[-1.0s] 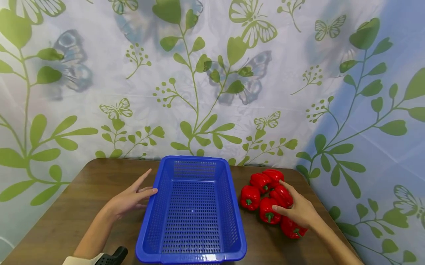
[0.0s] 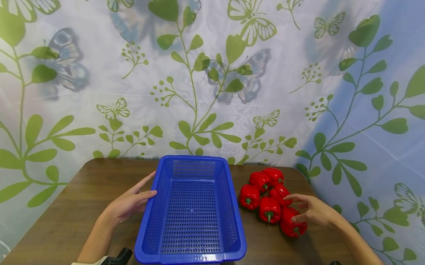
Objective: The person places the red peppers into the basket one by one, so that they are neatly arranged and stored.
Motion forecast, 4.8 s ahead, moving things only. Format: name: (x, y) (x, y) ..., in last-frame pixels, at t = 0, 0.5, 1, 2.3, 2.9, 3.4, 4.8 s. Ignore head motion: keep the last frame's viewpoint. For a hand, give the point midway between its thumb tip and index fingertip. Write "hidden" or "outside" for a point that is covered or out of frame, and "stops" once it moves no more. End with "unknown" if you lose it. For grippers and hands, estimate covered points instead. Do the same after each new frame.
red bell pepper: (294, 224) (291, 222) (291, 223) (290, 222) (289, 222) (290, 224) (293, 214)
right hand: (293, 211) (295, 217) (300, 221) (297, 220) (298, 223) (299, 225) (299, 214)

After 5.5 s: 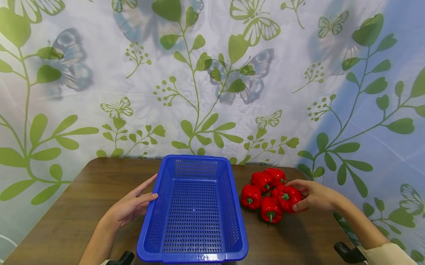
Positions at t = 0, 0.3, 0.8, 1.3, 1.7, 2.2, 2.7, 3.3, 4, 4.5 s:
red bell pepper: (290, 199) (282, 190) (268, 181) (254, 172) (241, 166) (222, 162) (206, 161) (193, 165) (179, 172) (174, 198)
right hand: (293, 197) (285, 188) (270, 180) (257, 170) (244, 163) (226, 158) (210, 158) (197, 161) (190, 164) (185, 169)

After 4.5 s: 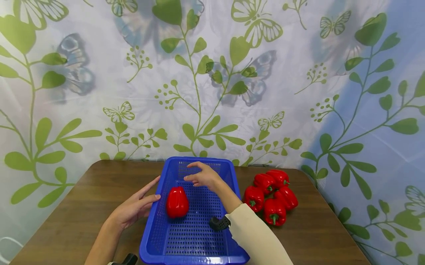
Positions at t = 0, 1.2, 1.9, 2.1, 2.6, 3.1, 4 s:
red bell pepper: (177, 203) (178, 201) (176, 204) (176, 202) (176, 197) (177, 190) (178, 186)
right hand: (188, 174) (181, 196) (182, 203) (182, 201) (181, 193) (182, 185) (179, 186)

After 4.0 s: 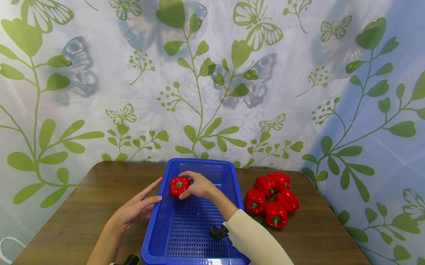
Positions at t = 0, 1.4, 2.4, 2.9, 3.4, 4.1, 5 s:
red bell pepper: (180, 188) (185, 181) stops
right hand: (181, 188) (190, 179) (193, 171) (205, 166) (229, 172) (261, 189) (276, 214)

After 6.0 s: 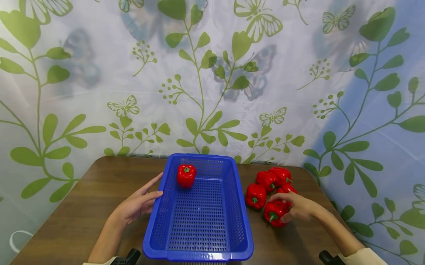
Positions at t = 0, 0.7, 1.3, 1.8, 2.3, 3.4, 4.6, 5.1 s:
red bell pepper: (276, 213) (276, 214) (278, 215) (278, 216) (281, 215) (278, 195) (242, 164) (232, 163)
right hand: (279, 214) (280, 212) (279, 214) (279, 216) (283, 215) (278, 194) (245, 162) (235, 160)

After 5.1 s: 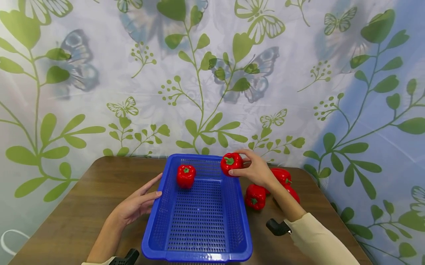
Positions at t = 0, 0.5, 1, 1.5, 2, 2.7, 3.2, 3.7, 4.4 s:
red bell pepper: (232, 164) (223, 166) (216, 171) (211, 173) (210, 175) stops
right hand: (235, 162) (226, 165) (218, 170) (214, 173) (214, 175) (212, 179) (210, 179) (213, 177) (214, 175)

